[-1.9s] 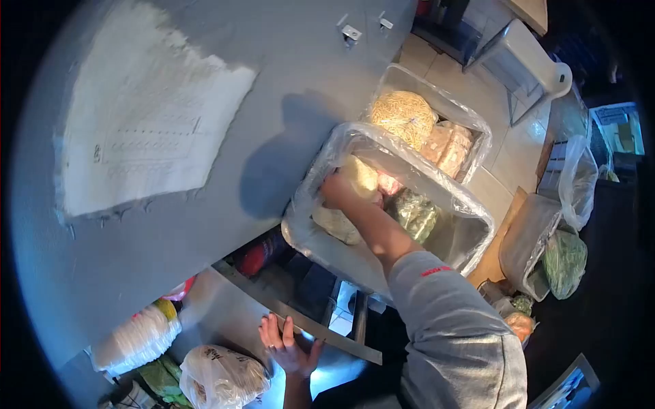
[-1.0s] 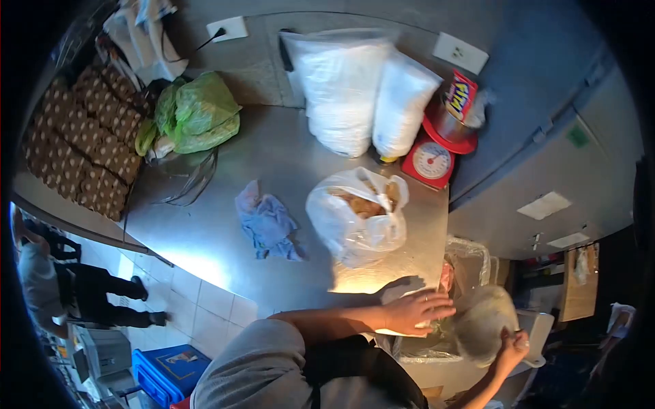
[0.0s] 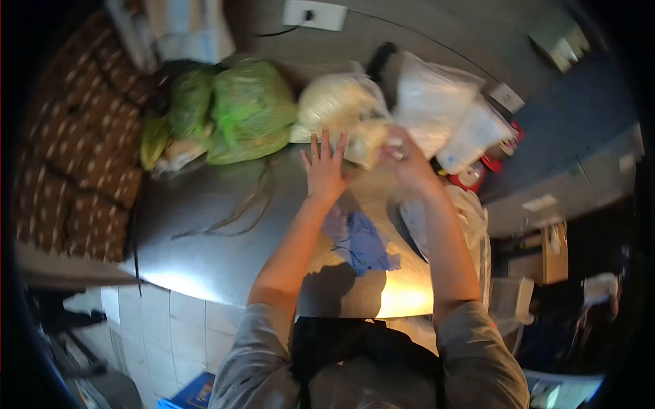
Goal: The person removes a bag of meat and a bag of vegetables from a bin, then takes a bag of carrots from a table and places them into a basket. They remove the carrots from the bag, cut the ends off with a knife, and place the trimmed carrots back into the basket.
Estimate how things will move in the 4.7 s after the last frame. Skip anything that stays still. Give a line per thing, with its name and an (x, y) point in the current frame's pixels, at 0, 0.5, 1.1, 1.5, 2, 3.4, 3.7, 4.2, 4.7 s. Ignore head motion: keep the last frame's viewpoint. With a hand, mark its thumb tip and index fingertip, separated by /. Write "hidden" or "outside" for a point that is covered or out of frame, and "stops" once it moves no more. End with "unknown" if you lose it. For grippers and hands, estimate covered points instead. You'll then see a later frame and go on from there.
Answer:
clear bag of pale yellow food: (340, 115) (353, 119) stops
bag of raw meat: (453, 260) (453, 260) (449, 258) (432, 256) (443, 265) (521, 386) (528, 387) (544, 373) (542, 366)
left hand: (347, 171)/(339, 131) (388, 178)/(388, 159) (474, 283)/(472, 265) (467, 287)/(466, 266) (469, 282)/(467, 267) (496, 318)/(507, 303) (495, 302)/(498, 289) (559, 306)/(563, 298) (521, 322)/(518, 318)
right hand: (377, 151)/(385, 133) (519, 312)/(518, 309) (454, 274)/(453, 271) (442, 243)/(445, 239) (440, 271)/(439, 269) (528, 393)/(528, 394) (532, 396)/(533, 397) (550, 379)/(550, 380) (551, 369)/(551, 368)

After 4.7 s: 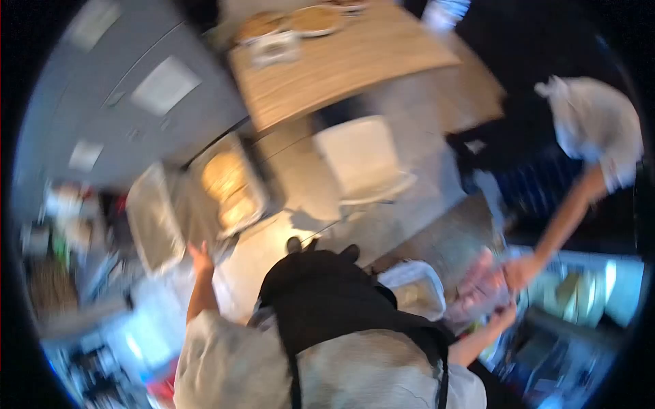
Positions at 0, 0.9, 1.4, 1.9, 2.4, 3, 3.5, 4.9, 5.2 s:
clear bag of dark green vegetables: (179, 238) (179, 238) (179, 238) (193, 236) (167, 234) (129, 265) (120, 326) (61, 268) (74, 244)
left hand: (204, 243)/(188, 241) (187, 306)/(176, 308) (160, 260)/(156, 260) (160, 258)/(160, 259) (160, 258)/(159, 259) (148, 260)/(154, 258) (127, 327)/(124, 319) (62, 271)/(62, 262) (72, 250)/(75, 244)
right hand: (512, 298)/(510, 294) (341, 234)/(344, 230) (161, 245)/(162, 242) (196, 233)/(202, 232) (168, 229)/(169, 224) (124, 257)/(120, 252) (118, 333)/(116, 330) (67, 278)/(63, 273) (78, 274)/(75, 267)

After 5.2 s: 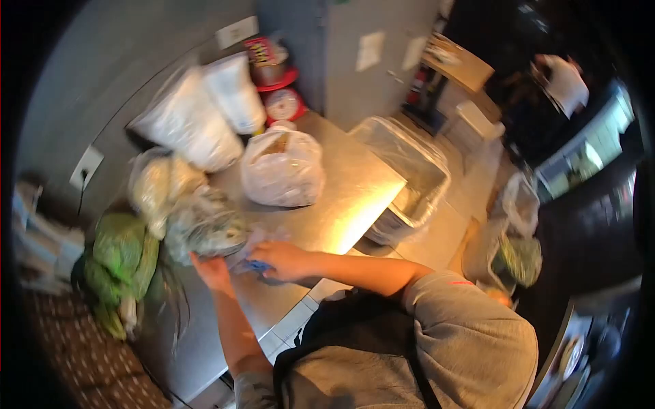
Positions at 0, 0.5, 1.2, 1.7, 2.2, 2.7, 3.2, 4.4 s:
yellow bag of carrots: (498, 298) (498, 298) (498, 298) (498, 298) (500, 302) (491, 306) (487, 305) (517, 289)
left hand: (189, 251)/(195, 238) (264, 264)/(237, 256) (457, 276)/(453, 273) (460, 252)/(459, 251) (466, 249)/(467, 242) (472, 270)/(466, 263) (466, 273)/(460, 267) (432, 287)/(426, 282)
right hand: (267, 276)/(251, 259) (408, 305)/(410, 294) (485, 331)/(486, 328) (500, 325)/(500, 323) (512, 307)/(509, 311) (504, 301)/(504, 307) (503, 303)/(499, 306) (520, 299)/(519, 300)

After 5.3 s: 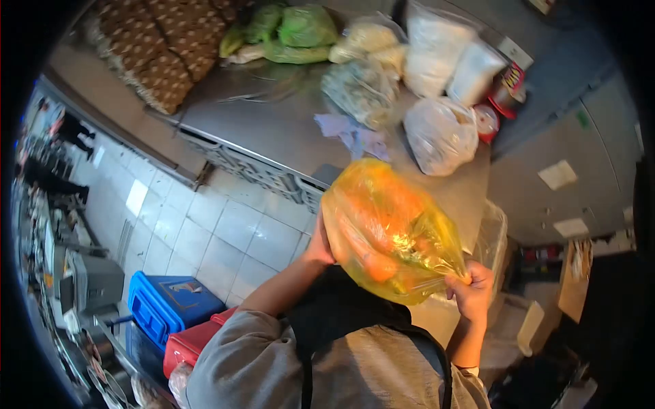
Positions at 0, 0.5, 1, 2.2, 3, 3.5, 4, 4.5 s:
yellow bag of carrots: (389, 231) (291, 134) (262, 70) stops
white plastic basket: hidden hidden hidden (313, 223) (315, 234) (316, 245) (202, 216) (233, 161)
pile of loose carrots: hidden hidden hidden (319, 240) (319, 245) (327, 258) (261, 227) (272, 202)
left hand: (326, 194)/(359, 191) (224, 130)/(250, 124) (262, 181)/(261, 176) (292, 261)/(294, 254) (271, 240)/(266, 232) (272, 257)/(275, 251) (176, 239)/(183, 222) (181, 146)/(206, 153)
right hand: (442, 278)/(452, 284) (334, 114)/(339, 115) (306, 218)/(306, 215) (337, 279)/(335, 273) (359, 262)/(366, 254) (374, 267)/(378, 257) (320, 218)/(314, 211) (310, 222)/(320, 190)

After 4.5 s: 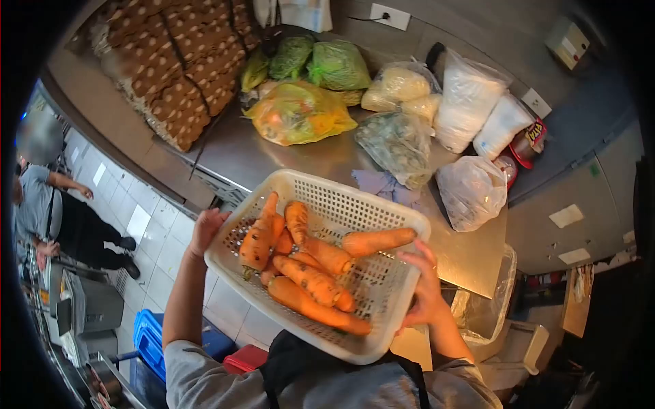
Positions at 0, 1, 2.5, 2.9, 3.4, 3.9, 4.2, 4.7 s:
yellow bag of carrots: (299, 112) (299, 112) (299, 112) (299, 112) (299, 112) (299, 112) (300, 110) (277, 110)
white plastic basket: (319, 264) (374, 149) (451, 321) (355, 297) (350, 289) (343, 287) stops
pile of loose carrots: (310, 264) hidden (353, 164) stops
left hand: (214, 208)/(241, 215) (326, 149)/(309, 130) (348, 238)/(344, 240) (349, 257)/(344, 247) (332, 267)/(339, 247) (324, 233)/(327, 224) (313, 103)/(306, 84) (247, 97)/(245, 99)
right hand: (394, 316)/(394, 279) (434, 166)/(425, 165) (503, 307)/(489, 305) (410, 288)/(412, 299) (384, 312)/(392, 307) (389, 313)/(398, 314) (398, 322)/(405, 324) (408, 315)/(413, 316)

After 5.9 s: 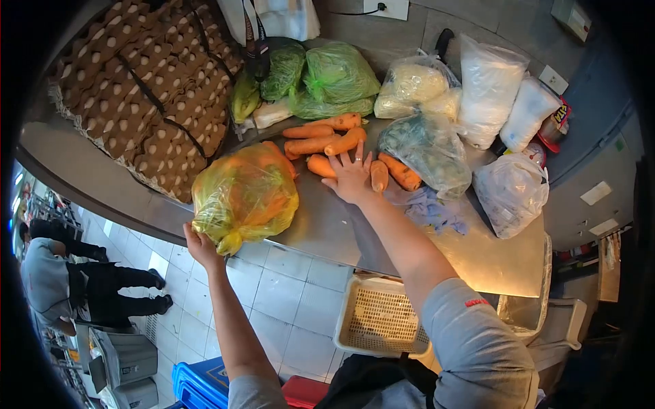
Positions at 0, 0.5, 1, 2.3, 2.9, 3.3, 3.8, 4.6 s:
yellow bag of carrots: (246, 194) (245, 196) (245, 196) (352, 250) (489, 235) (496, 220) (500, 234) (497, 237)
white plastic bag with brown contents: (511, 193) (511, 193) (511, 193) (511, 193) (510, 176) (514, 159) stops
left hand: (198, 227)/(201, 223) (199, 226)/(201, 223) (200, 226)/(200, 221) (364, 287)/(369, 284) (519, 279)/(521, 277) (538, 249)/(540, 248) (522, 210)/(510, 195) (498, 205)/(478, 191)
right hand: (326, 180)/(331, 153) (391, 204)/(392, 179) (395, 180)/(400, 169) (395, 250)/(399, 238) (513, 213)/(531, 197) (538, 187)/(538, 170) (514, 214)/(508, 203) (543, 271)/(542, 267)

